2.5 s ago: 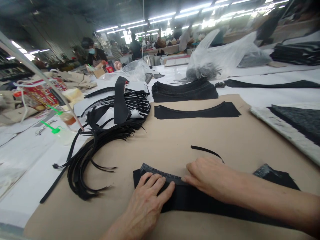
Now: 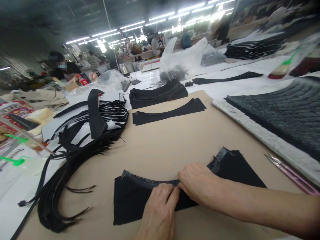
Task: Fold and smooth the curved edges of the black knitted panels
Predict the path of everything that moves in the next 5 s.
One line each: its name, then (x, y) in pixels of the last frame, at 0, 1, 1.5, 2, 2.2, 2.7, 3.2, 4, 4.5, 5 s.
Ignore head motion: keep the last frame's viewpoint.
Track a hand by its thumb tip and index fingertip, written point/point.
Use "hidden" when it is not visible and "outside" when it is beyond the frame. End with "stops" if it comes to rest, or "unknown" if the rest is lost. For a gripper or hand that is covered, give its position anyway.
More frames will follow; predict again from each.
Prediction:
black knitted panel with curved edge: (184, 197) (192, 192) (193, 192) (206, 191) (209, 189) stops
thin black strip: (177, 181) (186, 178) (185, 178) (186, 177) (188, 178) (186, 178) stops
left hand: (167, 204)/(179, 189) (174, 200)/(183, 188) (176, 199)/(185, 188) (194, 198)/(204, 181) (192, 195)/(203, 181) (196, 191)/(203, 180) (194, 189)/(204, 180) stops
right hand: (184, 181)/(186, 184) (203, 176)/(209, 177) (203, 176)/(208, 176) (205, 174)/(213, 171) (221, 168)/(226, 165) (221, 165)/(223, 163) stops

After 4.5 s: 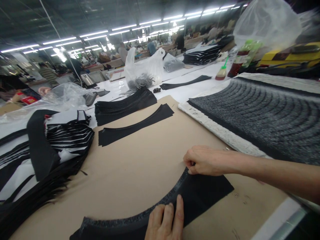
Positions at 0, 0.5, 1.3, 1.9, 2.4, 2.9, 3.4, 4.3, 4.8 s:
black knitted panel with curved edge: (185, 205) (185, 205) (163, 215) (163, 214) (163, 213) (163, 211) (163, 213) (156, 227) outside
thin black strip: (159, 202) (159, 202) (162, 199) (163, 199) (163, 199) (164, 198) (163, 199) hidden hidden
left hand: (168, 212)/(178, 196) (170, 211)/(178, 196) (186, 196)/(190, 177) (185, 194)/(190, 177) (185, 194)/(190, 178) (185, 193)/(190, 178) (186, 193)/(190, 178) (194, 206)/(192, 183) outside/(73, 239)
right hand: (191, 172)/(194, 173) (192, 172)/(193, 172) (193, 167)/(193, 160) (197, 161)/(194, 162) (196, 161)/(194, 160) (196, 161)/(198, 161) (206, 165)/(193, 164) (205, 168)/(191, 165) (115, 223)/(113, 211)

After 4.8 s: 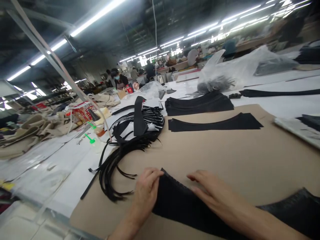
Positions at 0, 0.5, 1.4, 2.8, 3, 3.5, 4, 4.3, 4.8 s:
black knitted panel with curved edge: (220, 225) (214, 212) (210, 213) (213, 212) (212, 210) (208, 205) (206, 206) (205, 206) (203, 204)
left hand: (159, 176)/(169, 176) (156, 184)/(167, 177) (157, 186)/(166, 176) (156, 189)/(166, 176) (156, 187)/(166, 176) (155, 170)/(164, 163) (158, 167)/(164, 170) (159, 167)/(164, 170) (156, 170)/(162, 170)
right hand: (193, 187)/(187, 179) (170, 178)/(169, 178) (174, 183)/(167, 181) (171, 178)/(167, 171) (169, 176)/(165, 175) (165, 174)/(164, 173) (167, 172)/(162, 170) (168, 175)/(160, 170) (168, 179)/(161, 171)

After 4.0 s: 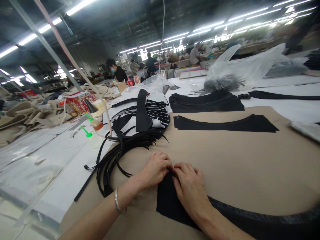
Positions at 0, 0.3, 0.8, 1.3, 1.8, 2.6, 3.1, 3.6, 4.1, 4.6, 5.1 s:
black knitted panel with curved edge: (227, 219) (226, 218) (224, 216) (225, 215) (225, 215) (226, 216) (196, 217) (191, 210) (192, 209) (191, 208) (196, 213)
left hand: (166, 168)/(173, 172) (167, 169)/(172, 171) (165, 172)/(170, 172) (159, 168)/(171, 171) (159, 169)/(171, 173) (155, 170)/(166, 170) (159, 184)/(166, 179) (159, 185)/(165, 180) (160, 184)/(165, 179) (158, 185)/(164, 180) (159, 175)/(159, 161)
right hand: (177, 175)/(171, 172) (178, 178)/(169, 171) (179, 183)/(169, 173) (177, 185)/(169, 172) (177, 185)/(169, 173) (178, 183)/(169, 174) (169, 173)/(168, 174) (164, 169)/(164, 172) (166, 165)/(167, 168) (168, 166)/(166, 170) (174, 176)/(164, 166)

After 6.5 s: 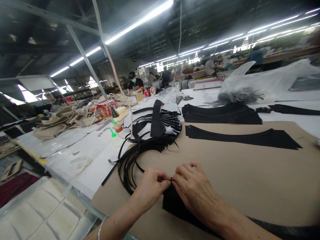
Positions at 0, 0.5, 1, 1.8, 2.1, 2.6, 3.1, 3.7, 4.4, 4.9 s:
black knitted panel with curved edge: (198, 222) (201, 223) (216, 219) (206, 225) (205, 226) (208, 227) (211, 228) (212, 225) (212, 228) (217, 227)
left hand: (171, 184)/(173, 188) (168, 184)/(171, 187) (176, 183)/(177, 179) (173, 179)/(172, 183) (171, 181)/(173, 184) (171, 180)/(173, 184) (172, 181)/(175, 185) (170, 181)/(172, 186) (172, 182)/(177, 186) (171, 180)/(173, 187)
right hand: (176, 180)/(175, 185) (179, 177)/(178, 183) (180, 170)/(180, 175) (176, 179)/(175, 178) (177, 176)/(174, 177) (179, 176)/(176, 179) (179, 177)/(177, 180) (180, 178)/(178, 180) (180, 179)/(178, 181) (177, 173)/(176, 177)

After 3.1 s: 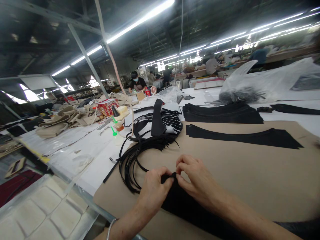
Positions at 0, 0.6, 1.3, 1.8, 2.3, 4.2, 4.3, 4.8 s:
black knitted panel with curved edge: (210, 223) (211, 221) (211, 224) (217, 222) (211, 219) outside outside (266, 236)
left hand: (172, 178)/(175, 182) (170, 178)/(172, 183) (172, 179)/(177, 183) (172, 177)/(173, 184) (171, 177)/(171, 180) (195, 203)/(203, 201) (190, 193)/(199, 190) (191, 187)/(200, 192)

